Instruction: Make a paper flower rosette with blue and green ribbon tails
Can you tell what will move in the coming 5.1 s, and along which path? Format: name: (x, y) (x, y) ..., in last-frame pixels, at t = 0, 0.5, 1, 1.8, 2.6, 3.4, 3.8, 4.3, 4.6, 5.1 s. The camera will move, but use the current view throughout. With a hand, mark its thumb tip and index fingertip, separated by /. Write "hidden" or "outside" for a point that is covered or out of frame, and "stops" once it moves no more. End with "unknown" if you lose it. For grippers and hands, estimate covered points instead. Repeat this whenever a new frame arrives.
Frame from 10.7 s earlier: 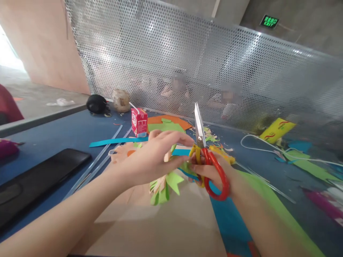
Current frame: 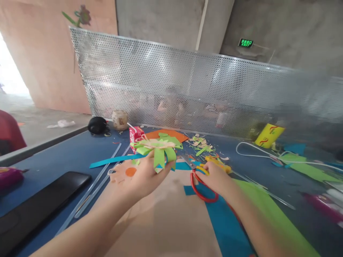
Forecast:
red and yellow scissors: (197, 175) (203, 200) stops
green and peach paper rosette: (158, 145) (165, 165) (169, 144) (154, 133) (151, 133) (154, 134) (155, 134) (158, 137) (160, 138) (157, 135)
left hand: (171, 161)/(173, 162) (180, 189)/(182, 192) (164, 154)/(168, 150) (156, 141)/(155, 140) (153, 141)/(152, 139) (153, 141)/(153, 139) (154, 143)/(154, 140) (157, 145)/(156, 143) (159, 146)/(158, 144) (155, 142)/(155, 143)
right hand: (197, 171)/(204, 172) (184, 156)/(185, 153) (187, 142)/(195, 140) (165, 170)/(170, 168) (165, 175)/(163, 174) (167, 173)/(167, 175) (171, 173)/(169, 174) (163, 172)/(163, 171) (164, 172)/(165, 172) (168, 171)/(169, 173)

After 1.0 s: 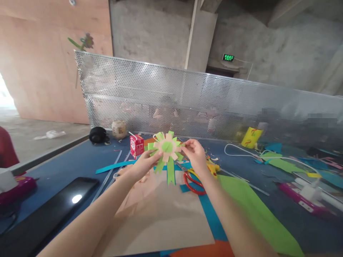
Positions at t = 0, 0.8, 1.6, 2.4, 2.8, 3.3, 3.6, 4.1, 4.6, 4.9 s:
green and peach paper rosette: (167, 147) (155, 139) (152, 139) (155, 140) (156, 140) (158, 142) (160, 143) (157, 140) (155, 141) (159, 144)
left hand: (164, 156)/(167, 153) (158, 146)/(156, 145) (155, 145)/(153, 144) (155, 146)/(154, 144) (156, 147)/(155, 145) (158, 148)/(157, 147) (159, 149)/(158, 148) (156, 147)/(156, 147) (156, 147)/(156, 146) (160, 151)/(159, 147)
right hand: (182, 145)/(188, 143) (166, 168)/(169, 167) (165, 173)/(164, 172) (167, 171)/(166, 174) (170, 172)/(168, 173) (164, 171)/(164, 171) (164, 171)/(165, 172) (168, 171)/(169, 172) (192, 156)/(195, 148) (198, 150)/(195, 146)

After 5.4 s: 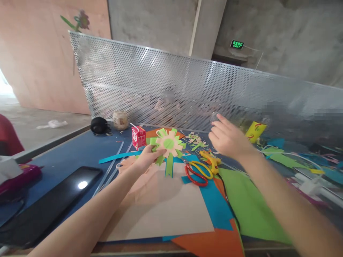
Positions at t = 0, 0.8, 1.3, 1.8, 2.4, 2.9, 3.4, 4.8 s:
green and peach paper rosette: (169, 143) (165, 149) (164, 144) (167, 150) (168, 144) (176, 150) (187, 146) (178, 147)
short blue paper strip: (189, 180) (189, 180) (180, 171) (170, 162) (168, 163) (172, 172) (169, 169) (171, 172)
left hand: (166, 150)/(163, 147) (163, 155)/(161, 152) (163, 149)/(162, 147) (169, 157)/(164, 153) (172, 156)/(166, 148) (175, 166)/(172, 151) (170, 165)/(171, 154) (173, 155)/(174, 151)
right hand: (216, 132)/(213, 139) (187, 187)/(177, 178) (192, 179)/(184, 180) (180, 149)/(182, 145) (178, 154)/(179, 151) (179, 152)/(181, 151) (192, 146)/(195, 143) (180, 154)/(185, 146)

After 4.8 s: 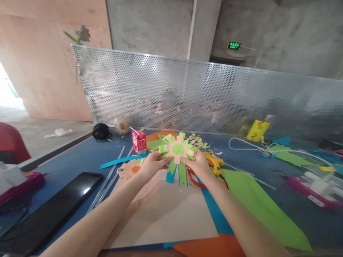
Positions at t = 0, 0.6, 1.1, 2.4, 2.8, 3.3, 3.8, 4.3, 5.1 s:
red and yellow scissors: (194, 177) (194, 177) (194, 177) (194, 177) (193, 172) (194, 156) (187, 158) stops
green and peach paper rosette: (178, 149) (177, 149) (182, 146) (167, 170) stops
short blue paper strip: (171, 175) (171, 176) (169, 171) (147, 145) (152, 145) (154, 146) (160, 147) (164, 150) (164, 149)
left hand: (173, 157)/(174, 153) (174, 161)/(175, 153) (173, 158)/(171, 153) (149, 144)/(145, 142) (154, 144)/(149, 143) (154, 143)/(152, 143) (160, 146)/(161, 145) (163, 149)/(164, 149) (164, 148)/(164, 149)
right hand: (180, 156)/(185, 148) (180, 156)/(183, 150) (183, 153)/(184, 149) (183, 160)/(183, 157) (195, 174)/(195, 169) (193, 161)/(199, 157) (186, 164)/(191, 160) (183, 164)/(191, 162) (184, 166)/(194, 164)

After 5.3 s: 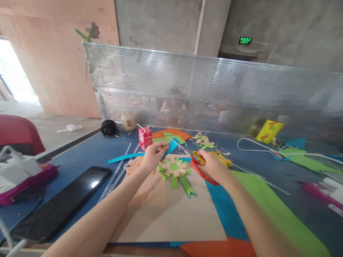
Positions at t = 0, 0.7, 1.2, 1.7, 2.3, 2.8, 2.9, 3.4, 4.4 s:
red and yellow scissors: (195, 158) (200, 150) (212, 144) (199, 170) (200, 174) stops
short blue paper strip: (171, 146) (167, 148) (165, 152) (174, 162) (172, 158) (188, 149) (190, 150) (186, 156) (185, 156)
left hand: (170, 146)/(170, 146) (169, 145)/(169, 147) (168, 145)/(166, 148) (175, 154)/(173, 156) (175, 151)/(170, 152) (172, 155)/(163, 158) (172, 162)/(161, 162) (168, 161)/(165, 160) (173, 154)/(165, 151)
right hand: (191, 164)/(200, 163) (194, 152)/(205, 155) (202, 138)/(208, 149) (193, 166)/(197, 162) (175, 159)/(178, 159) (190, 149)/(193, 150) (192, 149)/(195, 151) (188, 154)/(191, 154) (187, 156)/(191, 154)

